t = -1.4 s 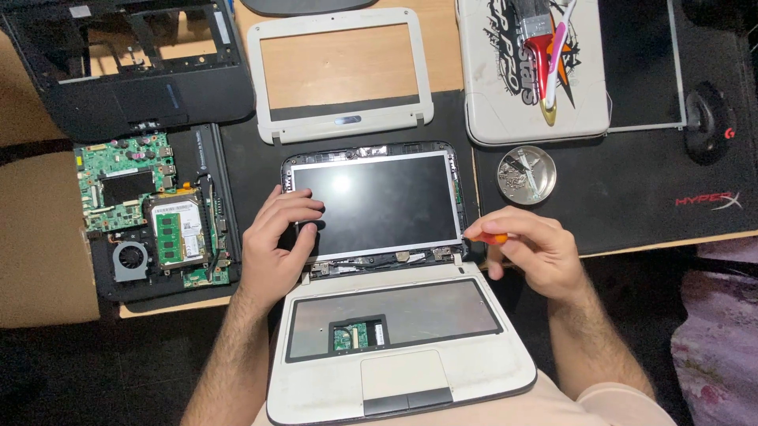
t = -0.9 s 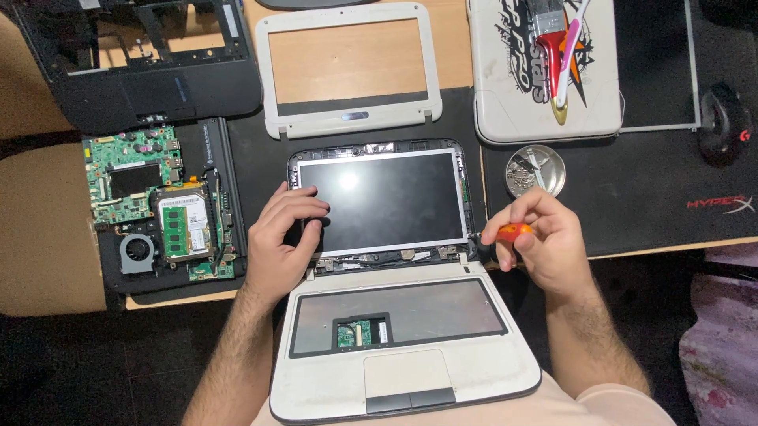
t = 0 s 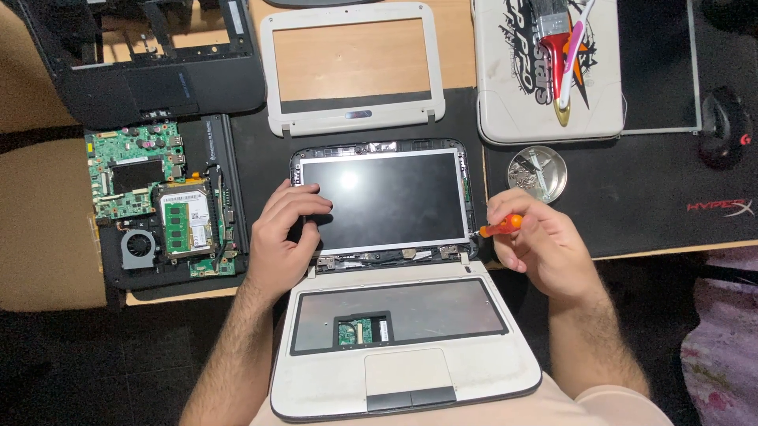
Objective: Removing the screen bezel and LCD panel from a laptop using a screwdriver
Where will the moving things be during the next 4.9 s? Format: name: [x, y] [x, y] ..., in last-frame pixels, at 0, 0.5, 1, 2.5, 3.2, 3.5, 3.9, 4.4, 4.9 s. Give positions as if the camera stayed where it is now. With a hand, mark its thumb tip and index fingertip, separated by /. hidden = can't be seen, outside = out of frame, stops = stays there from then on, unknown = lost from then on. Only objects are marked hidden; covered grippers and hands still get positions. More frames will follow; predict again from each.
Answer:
orange-handled screwdriver: [500, 227] [504, 226] [557, 203] [534, 195] [548, 199] [548, 199] [544, 200] [552, 209] [550, 168]
white laptop with open lid: [394, 279] [393, 279] [391, 279] [395, 274] [396, 274] [395, 275] [393, 278] [393, 268] [389, 256]
silver-framed LCD panel: [385, 202] [385, 202] [385, 202] [385, 202] [387, 202] [388, 200] [385, 202] [386, 198] [383, 184]
left hand: [309, 221]/[329, 212] [309, 220]/[330, 212] [309, 220]/[330, 212] [288, 207]/[272, 172] [294, 221]/[276, 181] [290, 217]/[278, 178] [287, 213]/[274, 178] [280, 214]/[265, 178] [274, 200]/[258, 162]
right hand: [526, 215]/[496, 223] [500, 240]/[507, 199] [586, 197]/[567, 179] [531, 193]/[512, 203] [551, 199]/[526, 205] [547, 198]/[522, 204] [549, 197]/[523, 204] [557, 211]/[528, 214] [529, 167]/[519, 174]

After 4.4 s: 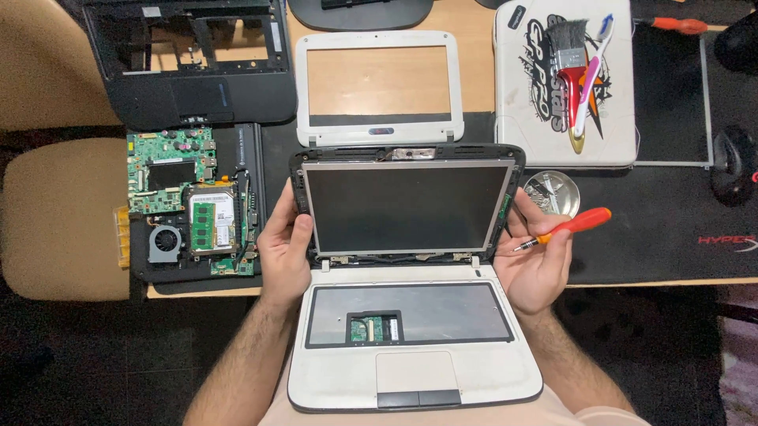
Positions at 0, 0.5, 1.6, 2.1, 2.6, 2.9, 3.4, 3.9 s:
orange-handled screwdriver: [565, 228] [564, 189] hidden hidden hidden hidden hidden hidden
silver-framed LCD panel: [405, 208] [402, 195] [401, 197] [403, 199] [401, 204] [405, 207] [410, 217] [410, 245]
left hand: [302, 217]/[291, 182] [299, 203]/[287, 167] [332, 180]/[329, 147] [334, 174]/[326, 155] [318, 187]/[308, 178] [312, 218]/[313, 210] [306, 233]/[309, 226] [307, 244]/[316, 238]
right hand: [569, 231]/[541, 232] [543, 187]/[533, 193] [477, 179]/[486, 141] [470, 177]/[492, 147] [479, 181]/[502, 156] [487, 210]/[500, 180] [499, 231]/[501, 216] [486, 235]/[492, 234]

